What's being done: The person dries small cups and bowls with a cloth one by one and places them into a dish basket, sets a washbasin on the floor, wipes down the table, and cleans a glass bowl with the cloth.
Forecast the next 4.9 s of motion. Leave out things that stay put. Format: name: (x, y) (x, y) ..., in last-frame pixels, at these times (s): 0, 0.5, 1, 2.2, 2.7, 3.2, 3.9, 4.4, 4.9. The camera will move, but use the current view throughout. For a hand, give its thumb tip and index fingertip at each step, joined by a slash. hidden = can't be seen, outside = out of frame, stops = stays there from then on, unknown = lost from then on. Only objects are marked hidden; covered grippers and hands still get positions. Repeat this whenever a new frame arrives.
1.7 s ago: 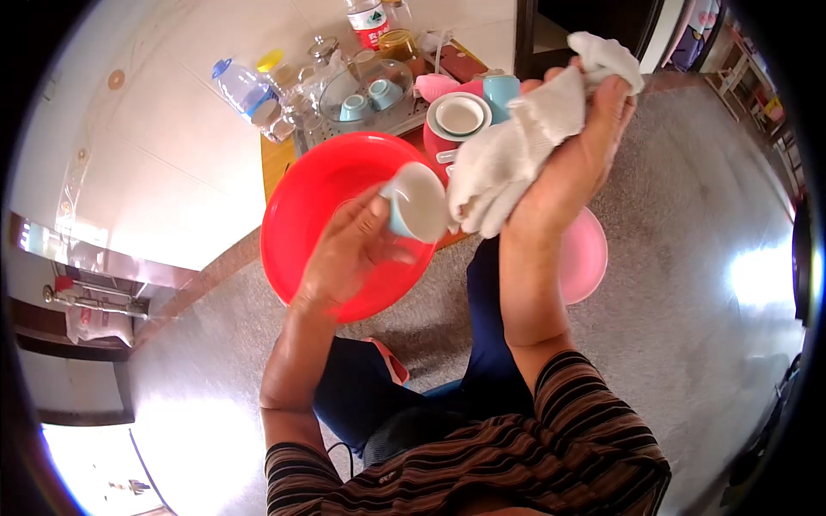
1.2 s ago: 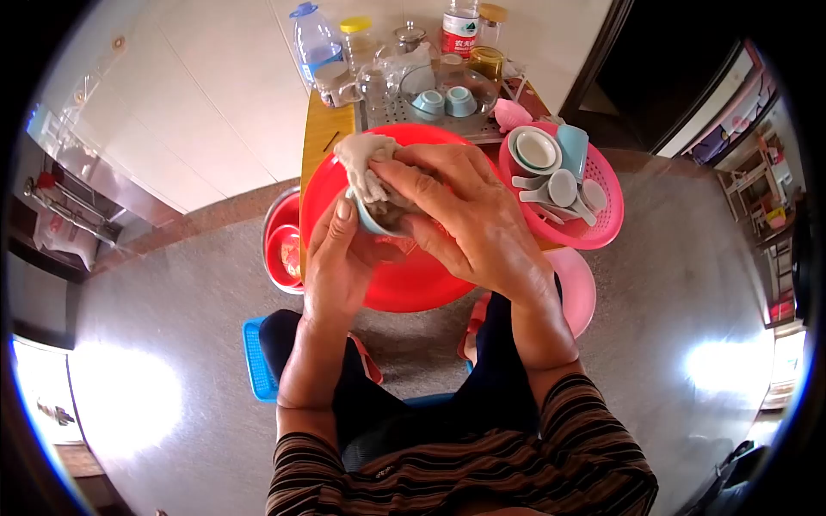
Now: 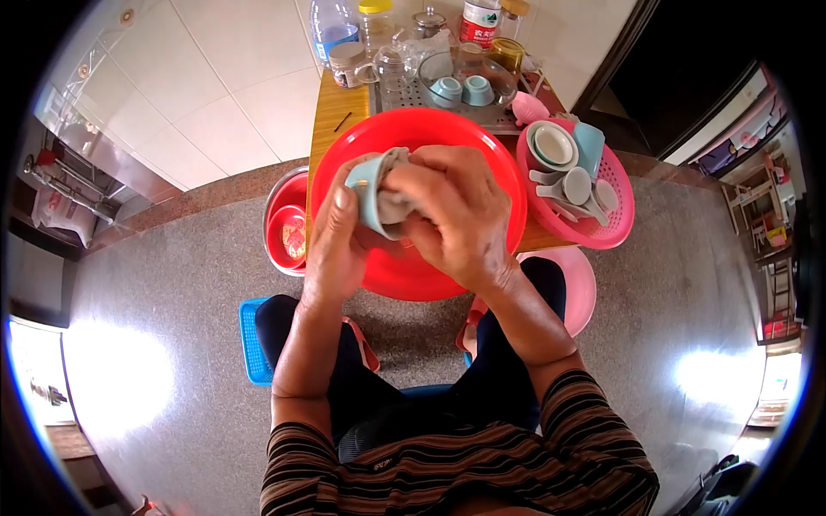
white cloth: (394, 196) (406, 189) (455, 200) (399, 209) (469, 187) (429, 177) (543, 139) (731, 263) (731, 258)
small light blue cup: (373, 192) (356, 175) (400, 209) (367, 178) (429, 209) (399, 200) (431, 175) (626, 181) (611, 187)
left hand: (334, 185)/(379, 160) (373, 201)/(324, 141) (391, 252)/(369, 179) (339, 197)/(377, 167) (423, 231)/(437, 218) (409, 215)/(413, 199) (401, 184)/(412, 160) (628, 196)/(620, 187) (614, 187)/(623, 174)
right hand: (405, 202)/(396, 181) (403, 192)/(405, 141) (437, 179)/(422, 167) (384, 211)/(382, 175) (466, 141)/(442, 126) (417, 192)/(425, 138) (544, 128)/(542, 108) (753, 287)/(758, 247) (755, 275)/(754, 233)

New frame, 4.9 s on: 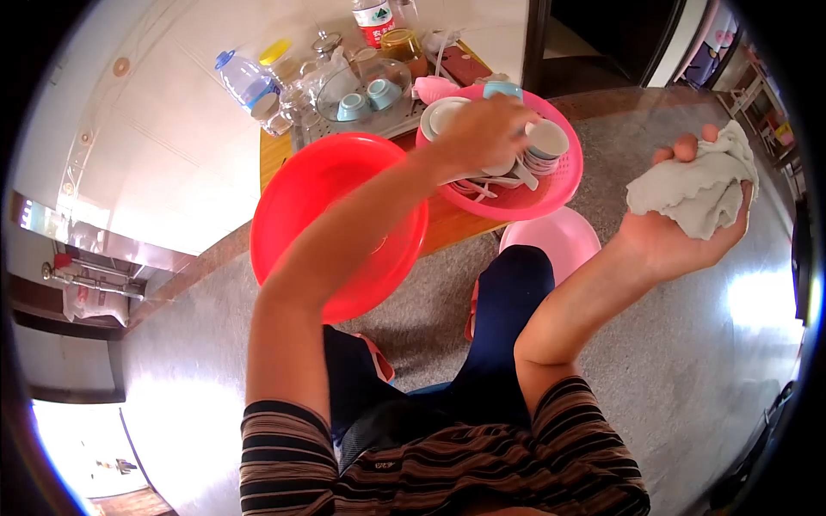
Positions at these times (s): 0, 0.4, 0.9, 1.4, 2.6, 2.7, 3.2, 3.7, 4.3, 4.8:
white cloth: (697, 184) (654, 154) (602, 109) (262, 236) (249, 251) (247, 249) (240, 269) (253, 213) (237, 277) (270, 243)
small light blue cup: (352, 107) (354, 107) (332, 73) hidden (270, 258) (274, 258) (246, 241) (264, 262) (223, 244) (255, 247)
left hand: (527, 142)/(536, 121) (362, 100)/(357, 82) (341, 76)/(326, 60) (243, 227)/(278, 195) (225, 268)/(259, 231) (229, 270)/(264, 228) (270, 267)/(223, 233) (221, 289)/(261, 229) (202, 272)/(225, 231) (244, 271)/(253, 228)
right hand: (745, 200)/(725, 132) (714, 165)/(680, 93) (658, 110)/(637, 68) (264, 238)/(258, 193) (261, 258)/(235, 248) (255, 257)/(234, 238) (260, 289)/(228, 282) (255, 226)/(249, 200) (254, 294)/(225, 285) (268, 253)/(253, 233)

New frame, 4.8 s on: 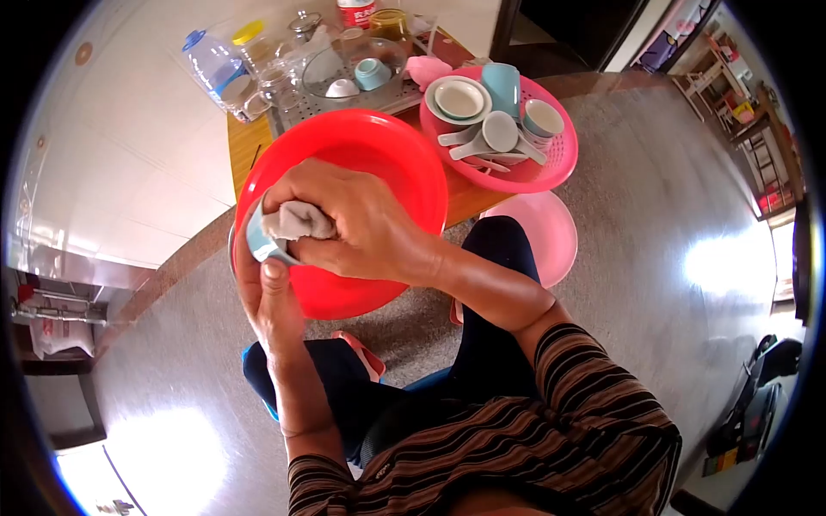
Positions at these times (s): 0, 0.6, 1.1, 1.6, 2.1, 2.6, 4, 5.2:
white cloth: (299, 222) (359, 192) (555, 87) (555, 96) (552, 76) (327, 221) (307, 222) (275, 238)
small light blue cup: (266, 233) (289, 212) (538, 120) (535, 120) (538, 119) stops
small white cup: (342, 89) (342, 89) (342, 89) (341, 91) (348, 45) (284, 215) (272, 248) (256, 203)
left hand: (265, 262)/(258, 211) (344, 224)/(271, 179) (348, 101)/(346, 93) (351, 88)/(345, 69) (344, 30)/(349, 35) (290, 256)/(267, 172) (257, 291)/(264, 218) (244, 235)/(269, 202)
right hand: (294, 236)/(279, 210) (349, 232)/(316, 172) (550, 91)/(554, 61) (551, 105)/(551, 82) (542, 63)/(559, 53) (325, 244)/(303, 211) (287, 259)/(270, 218) (282, 246)/(253, 232)

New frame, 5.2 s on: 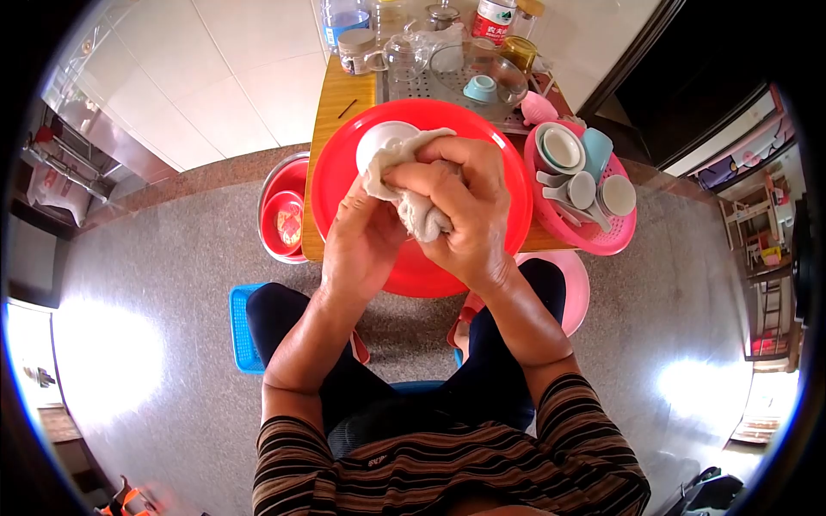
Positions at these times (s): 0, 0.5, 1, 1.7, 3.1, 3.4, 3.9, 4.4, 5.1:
white cloth: (410, 187) (456, 155) (415, 179) (611, 154) (709, 202) (703, 195) (549, 181) (466, 214) (453, 212)
small light blue cup: (480, 89) (480, 89) (480, 89) hidden (482, 90) (495, 66) (470, 181) (394, 194) (408, 215)
small white cup: (383, 146) (402, 170) (383, 172) (490, 175) (585, 191) stops
left hand: (366, 168)/(398, 151) (386, 186)/(418, 177) (394, 192)/(407, 171) (502, 198)/(502, 189) (489, 94)/(489, 74) (508, 75)/(493, 54) (489, 179)/(480, 144) (425, 255)/(388, 144) (383, 223)/(408, 166)
right hand: (405, 198)/(399, 169) (434, 161)/(445, 136) (410, 189)/(411, 166) (598, 138)/(605, 127) (727, 204)/(722, 189) (722, 196)/(716, 182) (525, 188)/(558, 157) (449, 199)/(433, 180) (437, 205)/(449, 179)

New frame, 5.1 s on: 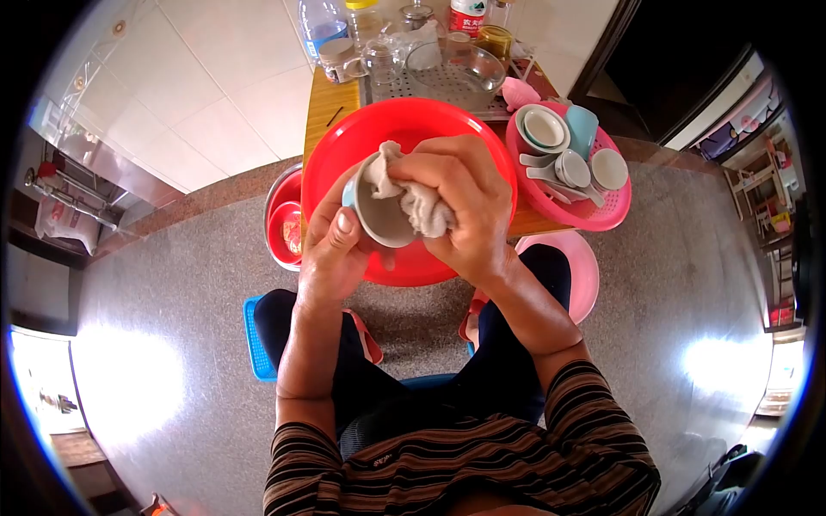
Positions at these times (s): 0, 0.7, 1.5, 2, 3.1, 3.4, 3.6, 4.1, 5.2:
white cloth: (413, 197) (461, 207) (398, 187) (361, 197) (434, 229) (643, 217) (720, 213) (735, 239) (579, 168)
small light blue cup: (377, 206) (392, 210) (373, 210) hidden (361, 156) (521, 147) (591, 152) (579, 167) (579, 167)
large red plastic washbasin: (409, 192) (409, 192) (409, 192) (409, 192) (409, 192) (409, 192) (409, 192) (409, 192) (349, 192)
left hand: (343, 213)/(375, 161) (322, 230)/(350, 162) (385, 219)/(377, 187) (340, 204)/(359, 180) (369, 202)/(364, 174) (533, 174)/(528, 150) (597, 170)/(599, 154) (575, 169)/(590, 148) (277, 252)/(279, 248)
right hand: (400, 193)/(402, 166) (430, 201)/(419, 173) (380, 210)/(383, 189) (362, 223)/(352, 204) (399, 230)/(423, 204) (618, 186)/(658, 180) (744, 215)/(749, 206) (760, 269)/(765, 249) (609, 139)/(620, 126)

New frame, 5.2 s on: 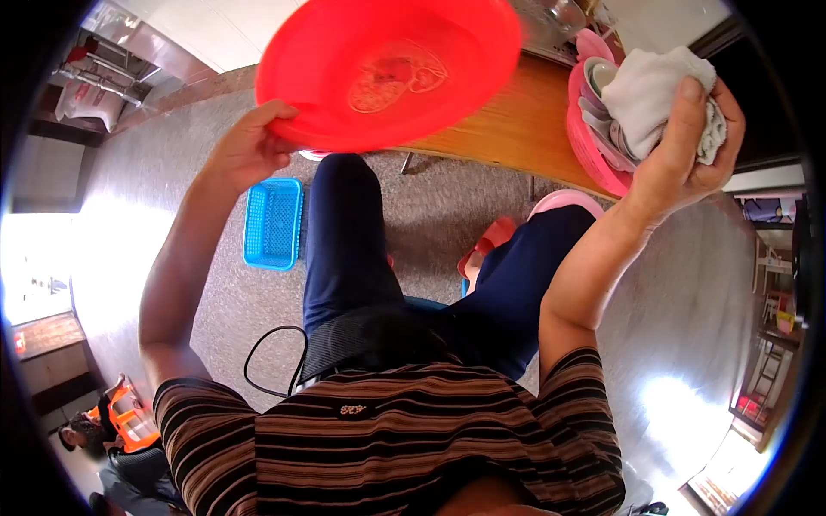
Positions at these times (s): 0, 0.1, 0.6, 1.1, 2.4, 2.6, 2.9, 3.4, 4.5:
white cloth: (654, 101) (612, 80) (433, 126) (434, 124) (426, 126) (498, 213) hidden hidden (505, 106)
large red plastic washbasin: (390, 71) (339, 64) (222, 120) (250, 140) (265, 145) stops
left hand: (293, 109)/(297, 108) (252, 111)/(260, 110) (214, 160)/(218, 160) (259, 162)/(262, 161) (343, 306)/(348, 297) (335, 320)/(339, 310) (324, 317)/(325, 311) (336, 246)/(334, 247) (347, 108)/(350, 94)
right hand: (693, 82)/(704, 80) (647, 57)/(658, 54) (431, 118)/(433, 104) (431, 117)/(440, 109) (419, 129)/(428, 117) (493, 207)/(504, 195) (492, 342)/(490, 333) (491, 322)/(486, 323) (495, 131)/(504, 100)

